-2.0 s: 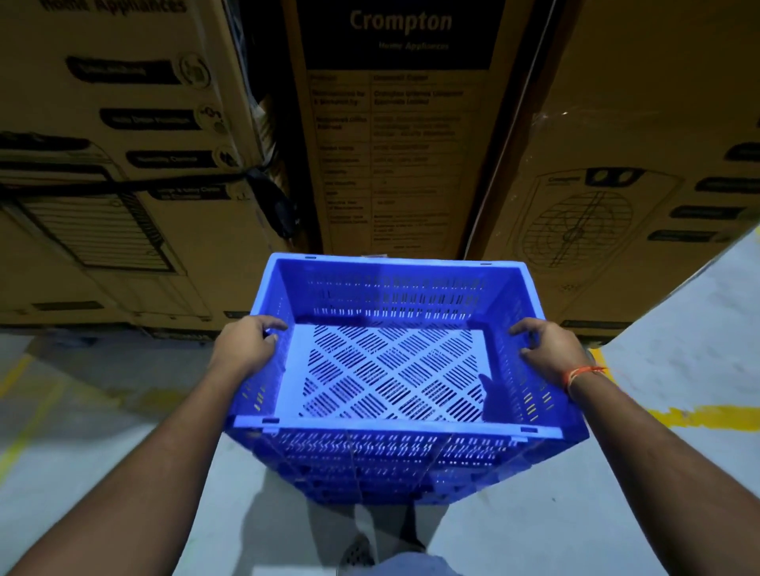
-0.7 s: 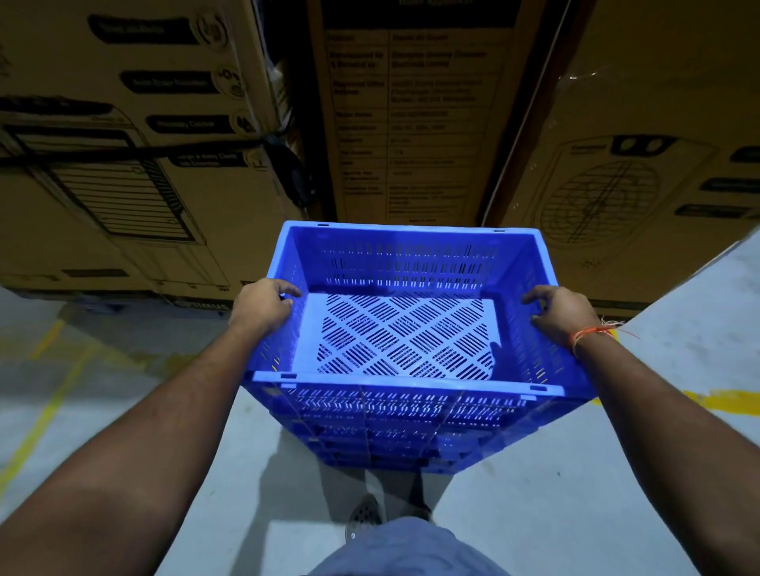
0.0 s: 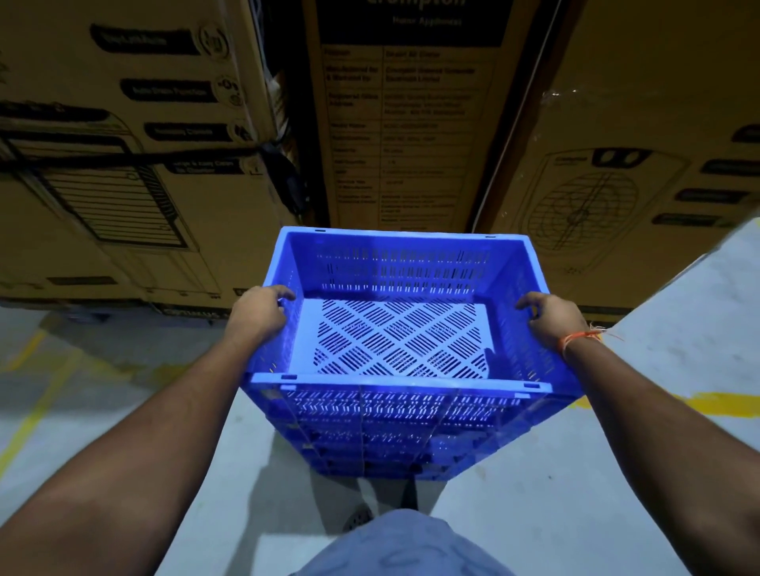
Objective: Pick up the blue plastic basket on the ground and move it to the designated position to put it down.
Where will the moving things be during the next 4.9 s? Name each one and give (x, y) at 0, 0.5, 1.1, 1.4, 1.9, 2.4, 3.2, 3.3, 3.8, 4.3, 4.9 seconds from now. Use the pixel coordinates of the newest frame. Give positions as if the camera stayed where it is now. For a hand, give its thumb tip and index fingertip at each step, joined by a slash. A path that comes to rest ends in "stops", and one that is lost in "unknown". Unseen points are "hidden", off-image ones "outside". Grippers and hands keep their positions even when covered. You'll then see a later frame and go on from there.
left hand: (277, 307)/(291, 296) (292, 321)/(287, 301) (219, 483)/(214, 451) outside outside unknown
right hand: (537, 318)/(519, 307) (523, 328)/(529, 301) (407, 372)/(394, 348) (229, 452)/(204, 433) outside unknown

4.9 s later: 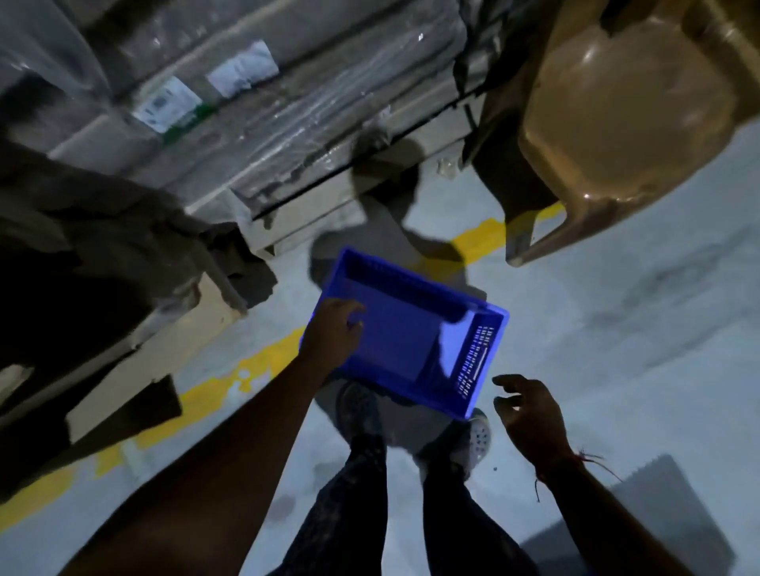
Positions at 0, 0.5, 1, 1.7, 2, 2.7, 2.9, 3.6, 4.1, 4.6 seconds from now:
blue plastic basket with solid bottom: (404, 335) (401, 332) (408, 326) (433, 356) (530, 386) outside outside hidden outside hidden
left hand: (359, 325)/(360, 310) (343, 329)/(342, 314) (336, 308)/(340, 295) (357, 324)/(358, 318) (448, 328)/(453, 329) outside unknown
right hand: (501, 404)/(494, 383) (459, 369)/(465, 357) (469, 364)/(474, 352) (531, 386)/(529, 373) (710, 473)/(703, 462) outside unknown

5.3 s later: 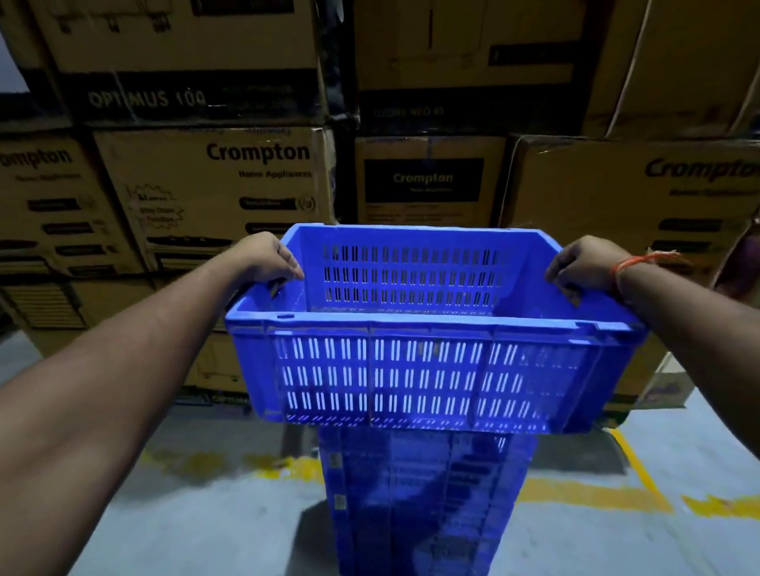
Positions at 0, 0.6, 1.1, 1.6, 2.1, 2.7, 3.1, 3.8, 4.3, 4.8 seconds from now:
left hand: (290, 279)/(296, 283) (333, 276)/(340, 278) (338, 281)/(343, 281) (333, 291)/(337, 291) stops
right hand: (570, 281)/(556, 285) (541, 282)/(529, 286) (535, 281)/(524, 285) (535, 296)/(532, 300) (538, 291)/(529, 297) (532, 289)/(523, 295) (532, 296)/(528, 299) (539, 301)/(529, 301) stops

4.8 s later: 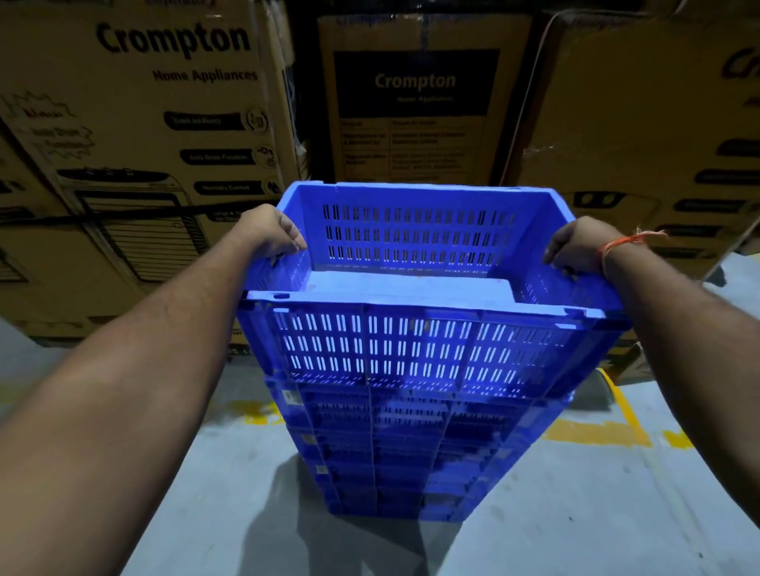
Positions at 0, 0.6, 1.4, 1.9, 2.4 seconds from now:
right hand: (564, 265)/(551, 266) (563, 261)/(550, 264) (547, 265)/(546, 264) unknown

